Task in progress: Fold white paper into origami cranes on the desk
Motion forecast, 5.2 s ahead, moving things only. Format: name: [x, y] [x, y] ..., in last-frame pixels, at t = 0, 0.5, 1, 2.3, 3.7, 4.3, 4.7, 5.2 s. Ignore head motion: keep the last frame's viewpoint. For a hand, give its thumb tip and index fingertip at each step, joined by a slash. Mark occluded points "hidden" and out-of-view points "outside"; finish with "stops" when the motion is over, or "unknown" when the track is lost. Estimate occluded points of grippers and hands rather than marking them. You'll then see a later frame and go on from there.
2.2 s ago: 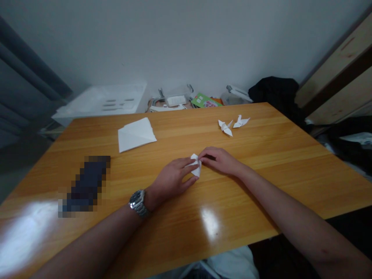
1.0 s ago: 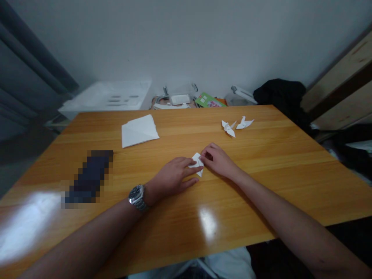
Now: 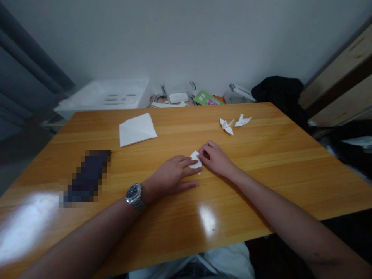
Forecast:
left hand: [197, 185]/[202, 171] [197, 184]/[202, 172] [194, 191]/[202, 178] [196, 187]/[202, 171] [193, 190]/[201, 179] [194, 190]/[203, 171] [198, 181]/[201, 166] [195, 172]/[198, 160]
right hand: [199, 155]/[201, 156] [200, 155]/[201, 157] [199, 155]/[201, 157] [201, 164]/[204, 154] [201, 158]/[208, 153] [203, 152]/[208, 153] [204, 155]/[205, 153] [202, 161]/[199, 158]

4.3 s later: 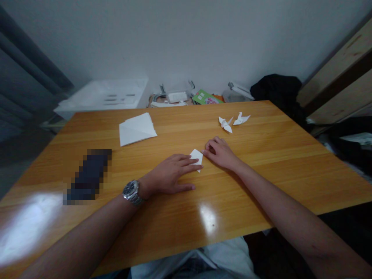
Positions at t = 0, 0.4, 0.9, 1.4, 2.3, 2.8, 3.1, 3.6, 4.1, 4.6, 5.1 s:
left hand: [194, 188]/[202, 169] [197, 179]/[201, 164] [194, 170]/[197, 159] [192, 168]/[191, 159] [192, 167]/[193, 161] [193, 166]/[193, 161] [194, 171]/[200, 163] [193, 171]/[196, 165] [194, 172]/[196, 165] [195, 175]/[198, 167] [196, 177]/[200, 168]
right hand: [203, 151]/[207, 151] [203, 153]/[204, 151] [202, 159]/[199, 157] [203, 159]/[197, 154] [198, 166]/[196, 164] [198, 161]/[197, 162] [200, 160]/[198, 158] [203, 156]/[202, 156] [202, 155]/[201, 156] [205, 159]/[198, 156] [205, 159]/[198, 155]

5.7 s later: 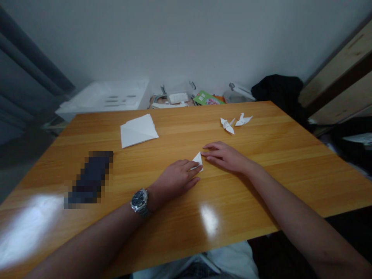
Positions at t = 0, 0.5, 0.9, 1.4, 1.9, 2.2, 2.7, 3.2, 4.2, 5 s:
right hand: [208, 159]/[200, 155] [207, 159]/[199, 156] [207, 161]/[198, 157] [208, 161]/[199, 156] [207, 156]/[198, 151] [207, 160]/[198, 156] [208, 164]/[198, 160] [207, 156]/[197, 150] [201, 162]/[197, 149] [205, 159]/[201, 156]

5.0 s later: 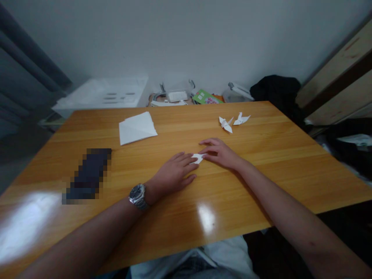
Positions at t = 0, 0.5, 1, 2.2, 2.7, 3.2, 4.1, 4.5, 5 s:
left hand: [195, 176]/[199, 167] [192, 170]/[198, 163] [192, 169]/[197, 163] [192, 171]/[198, 164] [192, 171]/[198, 163] [191, 171]/[198, 162] [191, 167]/[194, 157] [194, 171]/[198, 161] [192, 168]/[194, 159]

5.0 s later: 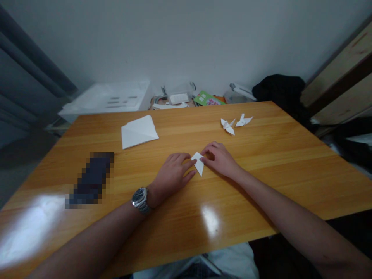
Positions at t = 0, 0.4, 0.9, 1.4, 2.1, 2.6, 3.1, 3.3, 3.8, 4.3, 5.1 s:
left hand: [195, 171]/[196, 162] [198, 175]/[198, 162] [197, 175]/[196, 161] [195, 165]/[191, 152] [196, 160]/[194, 160] [194, 158]/[194, 159] [191, 155]/[190, 156] [193, 157]/[190, 155] [195, 159]/[192, 160] stops
right hand: [202, 158]/[202, 155] [202, 160]/[203, 156] [203, 159]/[201, 158] [202, 156]/[201, 152] [197, 161]/[198, 160] [198, 158]/[199, 159] [200, 155]/[199, 157] [200, 155]/[198, 157] [198, 159]/[197, 160] stops

